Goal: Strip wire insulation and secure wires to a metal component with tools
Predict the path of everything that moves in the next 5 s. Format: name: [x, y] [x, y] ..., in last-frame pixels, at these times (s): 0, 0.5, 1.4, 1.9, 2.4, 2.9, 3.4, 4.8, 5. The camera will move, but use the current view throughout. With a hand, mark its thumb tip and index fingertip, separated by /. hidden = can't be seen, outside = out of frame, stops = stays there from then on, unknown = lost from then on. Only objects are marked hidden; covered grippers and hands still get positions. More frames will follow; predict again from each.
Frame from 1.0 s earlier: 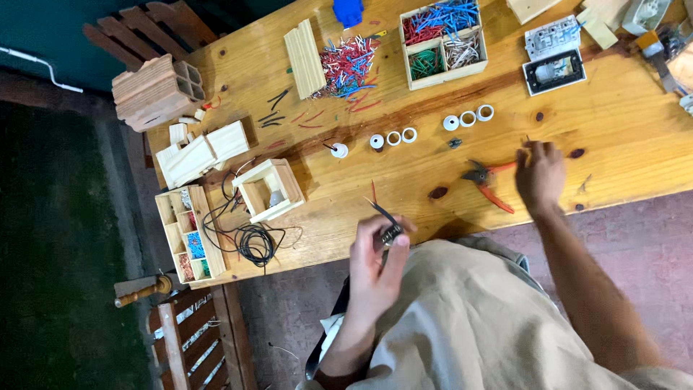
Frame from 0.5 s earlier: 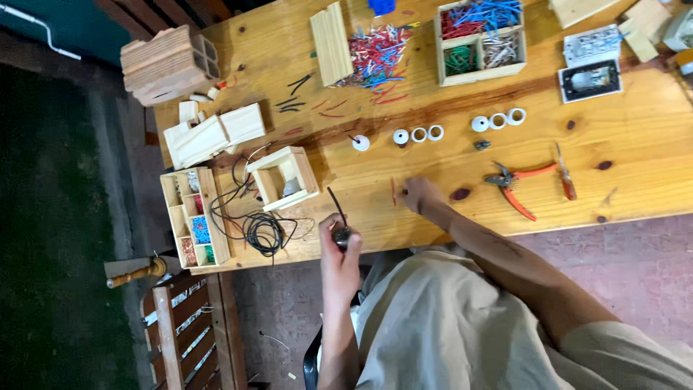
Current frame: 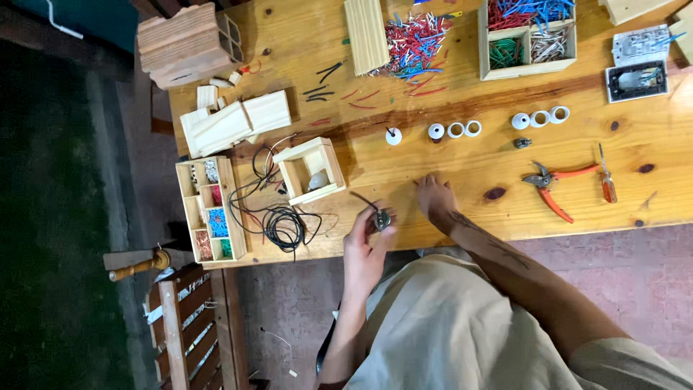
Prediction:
metal lamp socket with black wire: [381, 220] [401, 216] [466, 275] [469, 267] [464, 250] [461, 253] [468, 250] [466, 245] [480, 249]
short red wire: [434, 186] [442, 183] [522, 286] [520, 270] [522, 249] [533, 226] [536, 225] [547, 221] [542, 235]
left hand: [394, 229]/[381, 203] [420, 226]/[394, 202] [480, 286]/[456, 265] [483, 273]/[462, 251] [483, 267]/[462, 231] [485, 261]/[466, 236] [494, 263]/[475, 234] [495, 260]/[469, 218] [494, 259]/[490, 219]
right hand: [427, 191]/[426, 186] [443, 211]/[440, 191] [495, 289]/[478, 273] [488, 270]/[481, 256] [509, 253]/[539, 250] [517, 225]/[539, 237] [521, 224]/[539, 227] [526, 236]/[534, 212] [527, 247]/[534, 235]

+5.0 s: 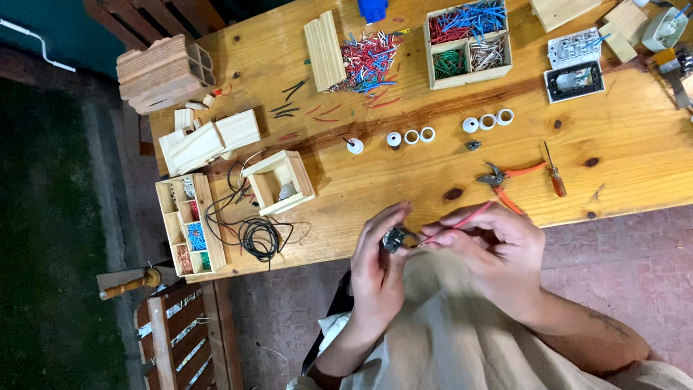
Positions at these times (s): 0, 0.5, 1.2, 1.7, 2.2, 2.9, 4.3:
metal lamp socket with black wire: [393, 239] [403, 243] [402, 245] [403, 244] [408, 243] [422, 245] [413, 256]
short red wire: [456, 224] [460, 232] [460, 242] [454, 245] [449, 240] [460, 221] [424, 230]
left hand: [402, 247]/[404, 212] [423, 257]/[407, 224] [412, 251]/[399, 231] [409, 247]/[400, 229] [421, 250]/[409, 227] [441, 261]/[421, 230] [431, 261]/[409, 249]
right hand: [439, 235]/[446, 224] [434, 238]/[444, 232] [429, 250]/[443, 240] [421, 249]/[438, 240] [428, 243]/[438, 237] [438, 227]/[452, 235] [415, 246]/[420, 246]

